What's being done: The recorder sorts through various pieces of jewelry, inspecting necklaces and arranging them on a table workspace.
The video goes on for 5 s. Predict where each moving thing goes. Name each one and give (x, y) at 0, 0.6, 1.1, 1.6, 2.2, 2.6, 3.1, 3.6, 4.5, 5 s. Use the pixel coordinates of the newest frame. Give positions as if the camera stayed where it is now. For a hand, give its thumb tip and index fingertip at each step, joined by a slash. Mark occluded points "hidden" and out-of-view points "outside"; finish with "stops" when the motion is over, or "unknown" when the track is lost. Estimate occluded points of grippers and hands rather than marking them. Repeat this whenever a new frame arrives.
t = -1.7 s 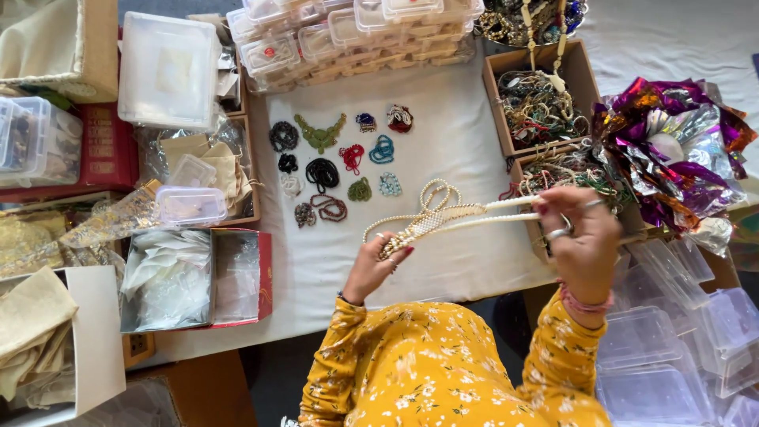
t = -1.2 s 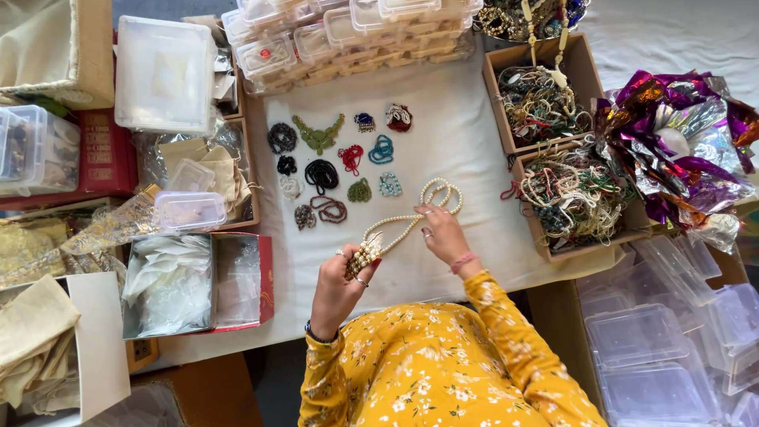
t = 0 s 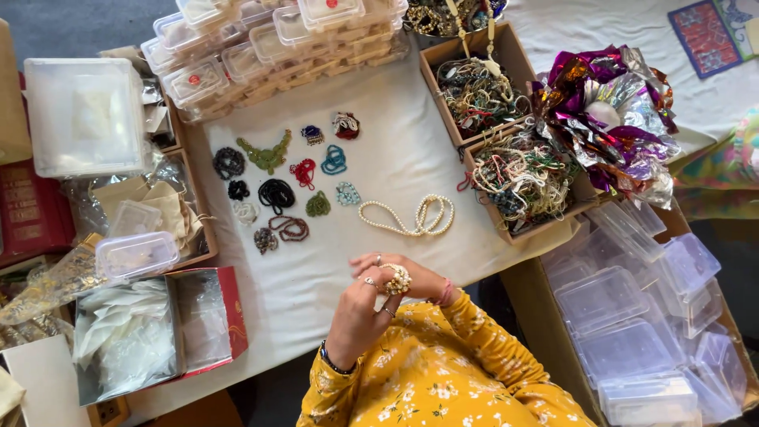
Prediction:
single-strand white pearl necklace: (410, 217) (410, 217) (400, 216) (394, 231) (368, 212) (355, 221) (348, 221) (341, 228) (359, 235) (361, 235)
multi-strand pearl and gold necklace: (396, 280) (500, 157) (510, 158) stops
left hand: (399, 293)/(394, 275) (367, 261)/(361, 249) (383, 240)/(376, 228) (397, 254)/(387, 221) (336, 254)/(330, 254) (312, 268)/(294, 257) (320, 257)/(307, 258) (325, 266)/(336, 249) (381, 269)/(371, 256) (356, 246)/(337, 229)
right hand: (376, 291)/(359, 270) (505, 170)/(505, 147) (419, 229)/(412, 213) (390, 245)/(383, 238) (416, 164)/(412, 159) (413, 174)/(412, 159) (388, 199)/(399, 190) (386, 227)/(373, 218) (362, 230)/(378, 226) (372, 236)/(372, 212)

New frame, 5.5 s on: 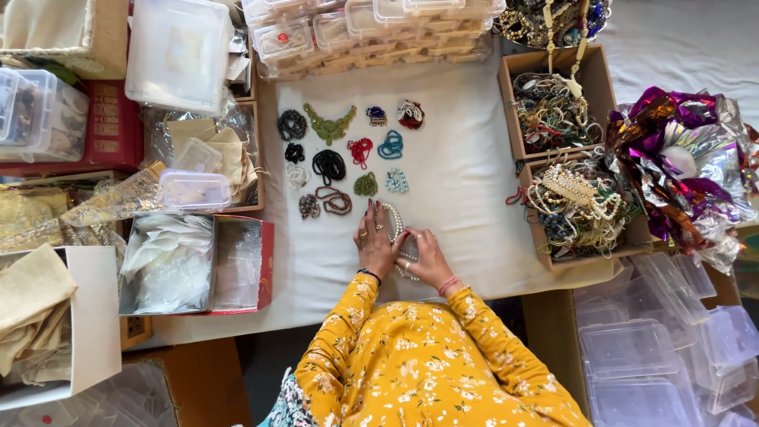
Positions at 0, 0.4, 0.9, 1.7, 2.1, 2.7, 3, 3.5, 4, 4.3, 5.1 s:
single-strand white pearl necklace: (395, 235) (402, 235) (405, 224) (402, 223) (425, 204) (423, 166) stops
multi-strand pearl and gold necklace: (572, 190) (572, 190) (572, 190) (572, 190) (572, 190) (572, 190) (572, 190) (589, 200) (584, 206) (583, 220) (437, 237)
left hand: (404, 232)/(377, 205) (392, 236)/(387, 206) (409, 237)/(394, 206) (385, 224)/(377, 202) (391, 235)/(380, 210) (400, 249)/(392, 222) (399, 249)/(394, 224) (399, 249)/(393, 225) (400, 249)/(395, 227) (465, 260)/(449, 213) (413, 215)/(441, 208)
right hand: (400, 260)/(408, 229) (416, 259)/(423, 238) (417, 234)/(421, 206) (396, 237)/(402, 210) (420, 212)/(425, 186) (412, 173)/(418, 146) (409, 170)/(419, 142) (544, 194)/(571, 175) (590, 215)/(604, 205) (596, 229)/(595, 215) (453, 261)/(452, 247)

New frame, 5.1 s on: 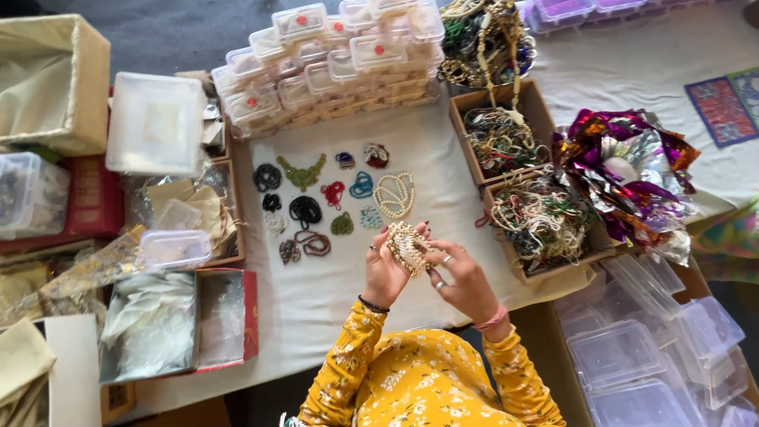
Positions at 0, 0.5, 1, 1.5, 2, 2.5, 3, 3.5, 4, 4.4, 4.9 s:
multi-strand pearl and gold necklace: (408, 247) (396, 252) (367, 248) (368, 250) (370, 251) (368, 253) (386, 257) (355, 260) (374, 266) (370, 273) (379, 264)
left hand: (387, 235)/(413, 225) (387, 239)/(391, 224) (342, 242)/(352, 234) (345, 248)/(341, 235) (378, 280)/(358, 246) (398, 272)/(381, 257) (392, 266)/(394, 258) (327, 253)/(332, 248) (387, 285)/(374, 276) (360, 272)/(367, 268) (355, 262)/(353, 256)
right hand: (430, 273)/(427, 258) (427, 241)/(400, 237) (380, 249)/(374, 233) (388, 251)/(391, 231) (390, 250)/(393, 240) (393, 251)/(392, 248) (404, 248)/(387, 249) (408, 283)/(398, 276) (376, 289)/(369, 242) (400, 268)/(397, 264) (408, 259)/(402, 248)

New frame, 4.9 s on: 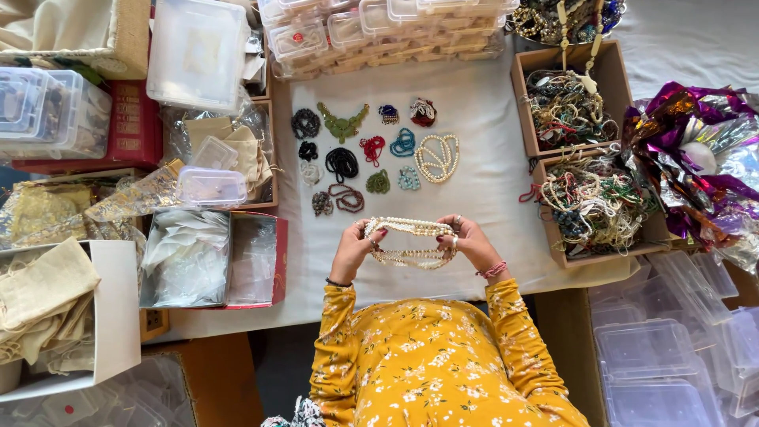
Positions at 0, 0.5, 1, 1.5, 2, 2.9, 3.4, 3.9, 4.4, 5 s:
multi-strand pearl and gold necklace: (410, 241) (413, 231) (416, 232) (411, 236) (410, 237) (412, 236) (408, 231) (405, 235) (399, 228) (376, 218)
left hand: (385, 234)/(383, 227) (381, 232)/(361, 225) (408, 249)/(396, 211) (402, 245)/(386, 216) (390, 234)/(374, 220) (399, 247)/(387, 227) (400, 242)/(383, 232) (400, 244)/(384, 230) (377, 233)/(375, 235) (363, 234)/(363, 235)
right hand: (440, 239)/(436, 226) (446, 215)/(450, 203) (428, 239)/(433, 214) (427, 262)/(429, 217) (423, 240)/(437, 219) (418, 264)/(414, 216) (415, 238)/(426, 215) (405, 267)/(414, 216) (391, 245)/(386, 219) (371, 233)/(363, 212)

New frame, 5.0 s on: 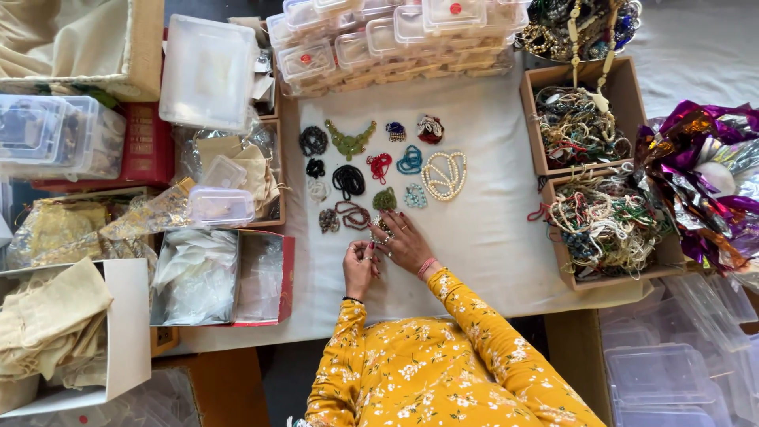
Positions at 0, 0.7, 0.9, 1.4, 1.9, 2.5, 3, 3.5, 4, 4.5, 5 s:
multi-strand pearl and gold necklace: (384, 229) (401, 224) (406, 223) (406, 224) (406, 235) (405, 227) (404, 220) stops
small clear plastic bag: hidden hidden hidden hidden hidden (359, 205) (345, 233) (356, 233) (382, 224) (379, 228) (387, 238)
left hand: (372, 244)/(372, 245) (368, 251)/(368, 249) (329, 231)/(329, 228) (260, 248)/(257, 247) (279, 176)/(262, 170) (336, 230)/(342, 231) (344, 236)/(362, 230) (367, 244)/(365, 239) (347, 240)/(346, 233) (384, 246)/(377, 245) (366, 235)/(364, 242)
right hand: (379, 244)/(372, 223) (387, 241)/(379, 223) (384, 251)/(389, 220) (385, 251)/(392, 220) (384, 254)/(393, 225) (399, 213)/(375, 203) (392, 233)/(380, 221) (380, 250)/(376, 241) (418, 233)/(412, 224) (387, 246)/(388, 244) (405, 234)/(405, 231)

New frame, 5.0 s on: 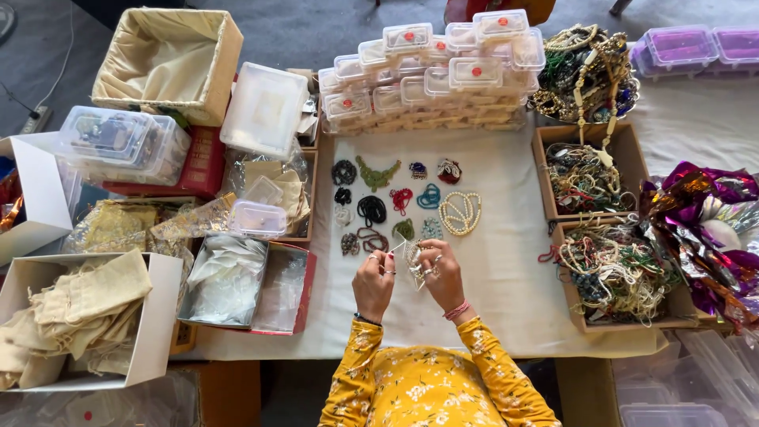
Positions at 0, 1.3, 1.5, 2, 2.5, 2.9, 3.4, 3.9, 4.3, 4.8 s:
small clear plastic bag: (409, 261) (424, 260) (426, 262) (427, 252) (418, 266) (421, 254) (421, 248) (423, 239) (414, 237) (397, 243)
left hand: (390, 256)/(387, 263) (430, 304)/(422, 240) (440, 306)/(422, 245) (428, 272)/(421, 250) (408, 267)/(408, 257) (408, 261)/(408, 256) (407, 262)/(406, 256) (410, 262)/(409, 257) (401, 266)/(403, 251) (396, 255)/(393, 254)
right hand: (425, 259)/(426, 255) (413, 281)/(413, 258) (425, 274)/(421, 244) (427, 271)/(429, 241) (413, 272)/(408, 268) (426, 266)/(422, 252) (418, 276)/(407, 252) (407, 256)/(409, 231) (403, 260)/(416, 228) (404, 280)/(395, 252)

